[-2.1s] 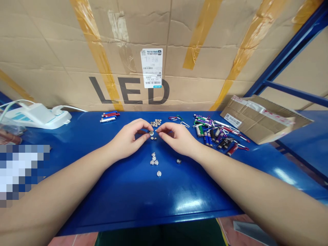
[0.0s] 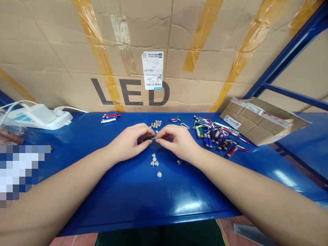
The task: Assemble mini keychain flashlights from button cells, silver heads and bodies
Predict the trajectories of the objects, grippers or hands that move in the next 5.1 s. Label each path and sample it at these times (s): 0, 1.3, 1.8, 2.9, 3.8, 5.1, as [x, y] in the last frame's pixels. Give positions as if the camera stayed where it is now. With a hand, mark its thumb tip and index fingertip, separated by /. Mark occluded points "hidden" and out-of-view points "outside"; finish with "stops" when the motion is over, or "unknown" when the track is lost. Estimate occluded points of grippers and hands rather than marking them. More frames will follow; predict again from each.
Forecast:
left hand: [151, 141]/[154, 138] [146, 138]/[144, 134] [146, 138]/[144, 134] [149, 140]/[148, 132] [153, 146]/[156, 143] [147, 137]/[148, 133]
right hand: [157, 139]/[157, 142] [164, 137]/[159, 135] [165, 198]/[171, 178] [159, 214]/[164, 218] [158, 144]/[158, 141] [157, 145]/[151, 138]

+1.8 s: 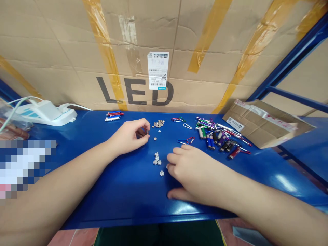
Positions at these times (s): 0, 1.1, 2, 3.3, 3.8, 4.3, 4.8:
button cell: [155, 139] [155, 139] hidden [156, 138] [164, 147] [161, 138] hidden
left hand: [149, 137]/[147, 133] [152, 139]/[152, 131] [157, 145]/[160, 142] [151, 135]/[152, 132] [156, 141]/[156, 136] [161, 144]/[160, 139] [158, 142]/[160, 138]
right hand: [167, 197]/[174, 177] [162, 212]/[167, 216] [162, 143]/[161, 140] [160, 144]/[154, 137] [166, 147]/[167, 150] [163, 139]/[164, 142] [182, 168]/[178, 160]

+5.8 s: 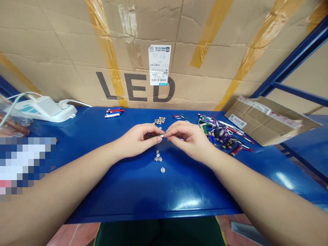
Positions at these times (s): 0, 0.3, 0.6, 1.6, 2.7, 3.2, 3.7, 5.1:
silver flashlight end cap: [165, 135] [165, 135] [165, 136] [165, 139] [165, 140] [165, 139] [165, 138] [156, 128]
left hand: [164, 139]/[165, 138] [165, 136]/[165, 140] [164, 138]/[168, 139] [164, 139]/[166, 142] [166, 138]/[164, 147] [165, 141]/[165, 143] [165, 142]/[166, 142] [159, 133]/[159, 128]
right hand: [169, 136]/[165, 139] [170, 136]/[168, 139] [164, 139]/[170, 135] [165, 140]/[167, 147] [167, 142]/[167, 147] [164, 139]/[169, 145] [166, 137]/[175, 148] [188, 126]/[183, 124]

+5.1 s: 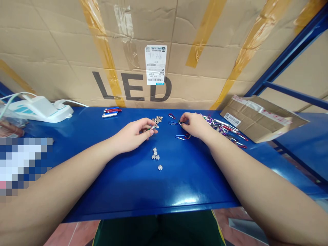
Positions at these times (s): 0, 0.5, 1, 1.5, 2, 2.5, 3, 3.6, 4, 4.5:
green flashlight body: hidden hidden [154, 131] [154, 136] [155, 134] [149, 127] [157, 135] [190, 118] [193, 121] [186, 118]
silver flashlight end cap: [153, 127] [155, 128] [158, 129] [158, 129] [158, 128] [156, 126] [163, 133] [196, 113] [197, 116] [191, 116]
green carabiner clip: hidden [179, 125] [175, 118] [163, 123] [163, 125] [165, 124] [171, 128] [201, 106] [201, 107] [196, 112]
left hand: [156, 132]/[156, 127] [156, 132]/[156, 129] [158, 133]/[159, 131] [160, 133]/[162, 132] [160, 132]/[159, 133] [157, 126]/[155, 125] [159, 137]/[159, 133] [156, 137]/[158, 134] [156, 138]/[157, 136] [156, 138]/[157, 137]
right hand: [184, 125]/[180, 123] [183, 128]/[179, 122] [173, 122]/[177, 117] [165, 129]/[165, 121] [163, 130]/[167, 129] [172, 123]/[168, 121] [171, 129]/[170, 128] [198, 103]/[200, 102] [197, 108]/[197, 106] [194, 111]/[192, 109]

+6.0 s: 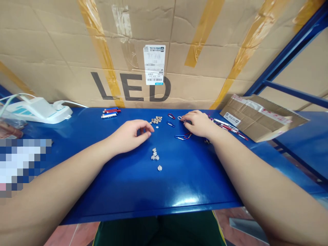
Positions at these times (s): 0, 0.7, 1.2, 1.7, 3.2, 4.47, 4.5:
silver flashlight body: [109, 115] [112, 116] [112, 118] [127, 124] [150, 135] stops
left hand: [151, 133]/[152, 133] [114, 118]/[111, 112] [116, 120]/[113, 116] [129, 125]/[131, 124] [154, 138]/[155, 135] [154, 136]/[153, 132] [154, 136]/[153, 132]
right hand: [185, 122]/[180, 122] [187, 127]/[184, 126] [182, 123]/[180, 119] [165, 128]/[159, 122] [161, 137]/[158, 140] [156, 134]/[157, 135] [156, 134]/[157, 135]

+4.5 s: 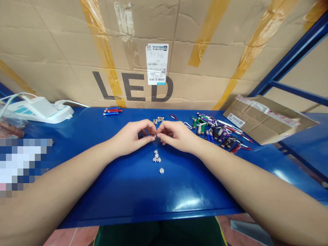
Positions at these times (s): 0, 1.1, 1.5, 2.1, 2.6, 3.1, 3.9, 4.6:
silver flashlight body: [153, 135] [153, 135] [154, 134] hidden hidden [157, 131] [158, 130] hidden
left hand: [156, 138]/[155, 134] [155, 136]/[149, 134] [154, 136]/[148, 133] [153, 136]/[150, 135] [154, 137]/[150, 135] [152, 132]/[156, 134] [152, 132]/[158, 139] [149, 132]/[156, 137]
right hand: [158, 135]/[159, 136] [158, 137]/[155, 135] [167, 129]/[162, 129] [159, 138]/[156, 139] [159, 137]/[156, 139] [159, 130]/[155, 129] [157, 136]/[153, 134] [159, 137]/[153, 132]

